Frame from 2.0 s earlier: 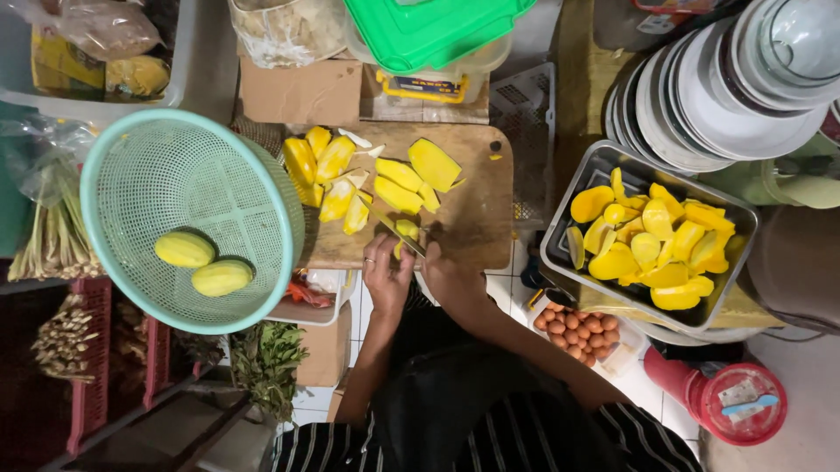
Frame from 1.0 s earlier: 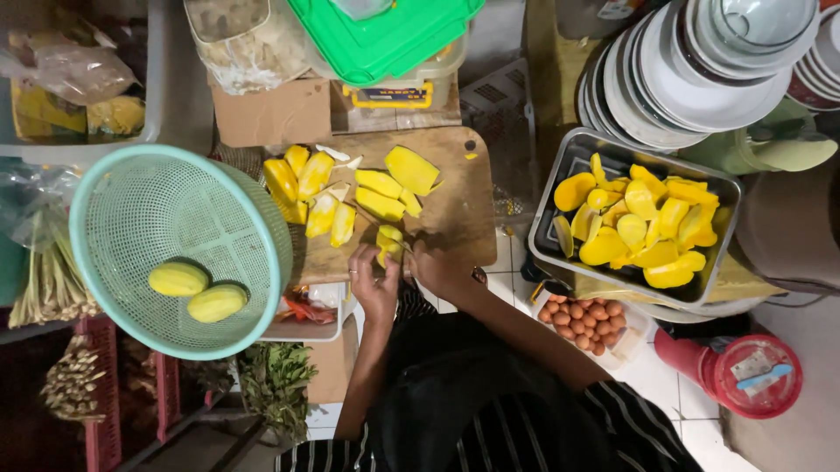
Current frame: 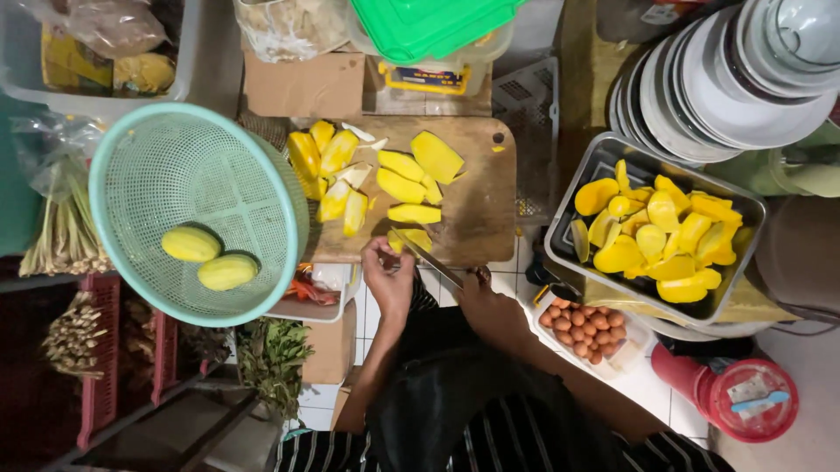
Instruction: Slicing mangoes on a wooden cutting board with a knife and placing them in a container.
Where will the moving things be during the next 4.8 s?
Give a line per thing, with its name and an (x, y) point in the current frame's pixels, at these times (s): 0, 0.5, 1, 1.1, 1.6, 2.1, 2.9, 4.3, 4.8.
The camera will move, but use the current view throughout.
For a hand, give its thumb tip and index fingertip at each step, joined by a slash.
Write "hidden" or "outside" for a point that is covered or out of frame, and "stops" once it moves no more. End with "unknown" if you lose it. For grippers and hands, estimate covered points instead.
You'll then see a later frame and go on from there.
red-handled knife: (440, 267) (465, 261) (445, 220) (447, 215) (436, 255) (436, 264) (448, 228) (435, 273) (416, 268)
partly cut peeled mango: (408, 241) (411, 247) (388, 244) (386, 240) (398, 233) (409, 232) (414, 243) (388, 235) (391, 233)
left hand: (408, 251)/(389, 242) (426, 252)/(392, 234) (391, 248)/(361, 243) (394, 244)/(365, 233) (391, 238)/(376, 218) (397, 247)/(375, 229) (418, 256)/(399, 230) (360, 226)/(367, 227) (362, 219)/(367, 219)
right hand: (455, 294)/(474, 300) (478, 283)/(493, 281) (456, 221)/(466, 230) (454, 229)/(468, 226) (452, 272)/(469, 281) (449, 280)/(466, 280) (427, 256)/(440, 256) (435, 286)/(437, 239) (413, 283)/(420, 231)

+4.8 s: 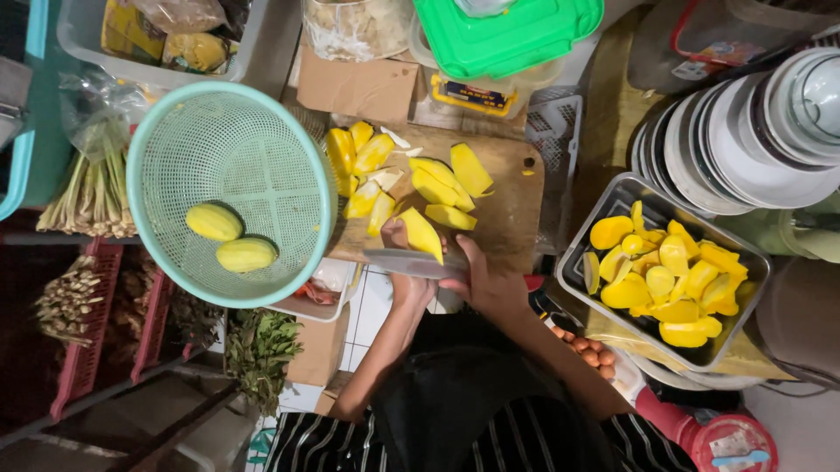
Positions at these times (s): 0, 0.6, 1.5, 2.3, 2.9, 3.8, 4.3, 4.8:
red-handled knife: (446, 271) (456, 258) (469, 254) (462, 232) (456, 207) (451, 244) (453, 220) (449, 278)
left hand: (396, 217)/(399, 218) (391, 221)/(398, 212) (407, 224)/(419, 225) (410, 222)/(420, 220) (374, 215)/(425, 210) (408, 209)/(448, 212) (417, 221)/(441, 220) (408, 220)/(430, 224)
right hand: (441, 286)/(455, 236) (454, 276)/(471, 232) (457, 255)/(475, 218) (455, 245)/(469, 205) (464, 214)/(472, 182) (458, 266)/(444, 229) (443, 252)/(448, 197) (439, 289)/(444, 237)

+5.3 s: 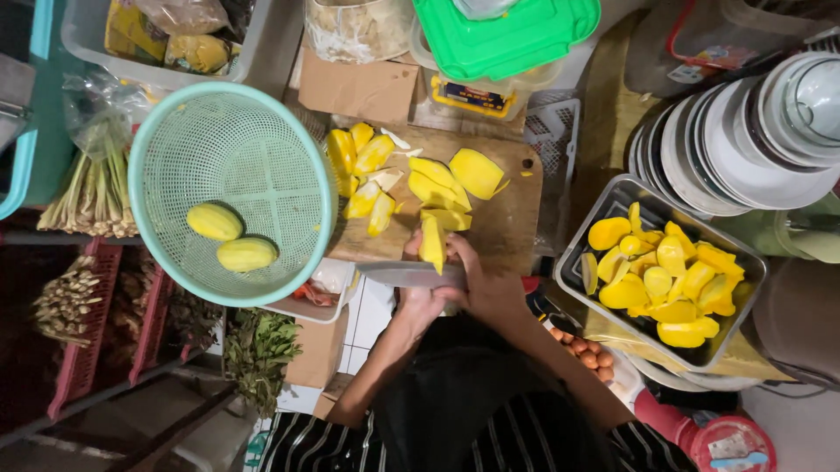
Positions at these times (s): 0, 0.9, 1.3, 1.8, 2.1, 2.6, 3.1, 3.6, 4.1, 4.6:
red-handled knife: (446, 275) (462, 268) (439, 281) (434, 273) (435, 275) (450, 274) (471, 260) (480, 243) (469, 245) (550, 204)
partly cut peeled mango: (432, 243) (431, 248) (418, 265) (416, 266) (416, 270) (418, 267) (413, 264) (373, 152) (421, 147) (421, 147)
left hand: (412, 230)/(431, 232) (412, 230)/(432, 235) (403, 260)/(418, 258) (397, 262)/(414, 263) (398, 260)/(416, 262) (403, 250)/(421, 257) (396, 254)/(415, 261) (391, 168)/(359, 138) (456, 219)/(444, 202) (449, 232)/(449, 163)
right hand: (438, 296)/(445, 237) (447, 282)/(461, 224) (459, 292)/(444, 271) (461, 297)/(427, 276) (465, 294)/(431, 274) (482, 287)/(442, 275) (473, 266)/(461, 242) (473, 224)/(472, 259) (473, 253)/(492, 221) (544, 218)/(566, 186)

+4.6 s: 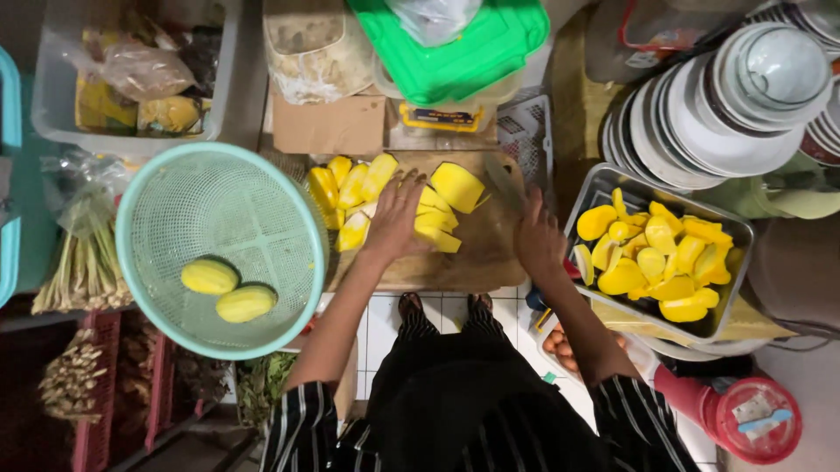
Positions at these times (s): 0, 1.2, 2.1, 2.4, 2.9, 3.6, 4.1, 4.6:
red-handled knife: (524, 210) (512, 204) (512, 204) (512, 204) (512, 204) (512, 204) (512, 204) (492, 205)
peeled mango: (209, 277) (209, 277) (209, 277) (209, 277) (209, 277) (209, 277) (208, 269) (287, 223)
bunch of mango slices: (437, 208) (417, 222) (476, 228) (672, 259) (665, 247) stops
thin mango strip: hidden hidden (431, 205) (431, 205) (431, 205) (436, 225) hidden hidden
left hand: (432, 248)/(423, 181) (414, 248)/(403, 219) (473, 232)/(462, 219) (661, 273)/(651, 246) (549, 246)/(554, 223) (245, 246)/(218, 243) (223, 253)/(190, 260) (286, 213)/(277, 208)
right hand: (523, 221)/(539, 188) (426, 210)/(430, 171) (504, 228)/(506, 206) (670, 275)/(688, 268) (653, 226)/(655, 220) (448, 227)/(449, 200) (657, 246)/(673, 249) (485, 220)/(513, 186)

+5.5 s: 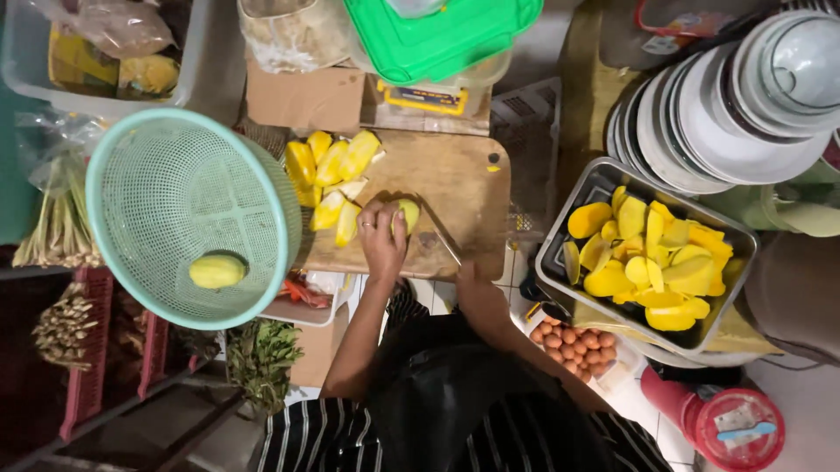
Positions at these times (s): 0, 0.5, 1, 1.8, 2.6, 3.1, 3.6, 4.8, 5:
red-handled knife: (454, 256) (443, 250) (430, 226) (465, 231) (439, 259) (429, 240) (420, 228) (458, 232) (460, 246)
peeled mango: (400, 216) (403, 210) (405, 209) (393, 226) (405, 223) (408, 219) (410, 220) (409, 230) (410, 232)
left hand: (402, 212)/(400, 205) (409, 207)/(404, 203) (409, 207)/(403, 202) (398, 249)/(391, 214) (414, 234)/(402, 217) (414, 234)/(402, 216) (413, 235)/(402, 219) (415, 247)/(403, 228) (414, 250)/(405, 230)
right hand: (460, 281)/(470, 279) (460, 284)/(463, 257) (436, 253)/(445, 238) (461, 247)/(473, 242) (465, 288)/(470, 282) (454, 264)/(454, 263) (434, 252)/(438, 239) (454, 226)/(456, 246) (468, 250)/(475, 252)

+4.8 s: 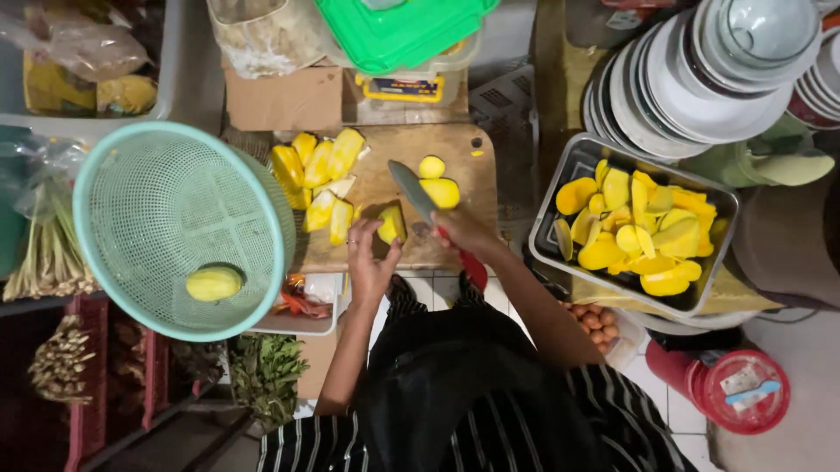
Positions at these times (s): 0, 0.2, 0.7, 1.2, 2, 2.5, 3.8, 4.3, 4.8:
red-handled knife: (436, 220) (441, 233) (420, 250) (401, 221) (414, 222) (413, 220) (441, 207) (441, 200) (437, 223)
peeled mango: (390, 224) (392, 226) (390, 223) (389, 224) (392, 219) (393, 220) (372, 184) stops
right hand: (434, 216)/(438, 236) (450, 239)/(457, 240) (444, 261)/(446, 265) (423, 236)/(424, 239) (432, 241)/(433, 225) (431, 233)/(432, 234) (438, 228)/(454, 210) (440, 218)/(453, 199) (441, 240)/(447, 229)

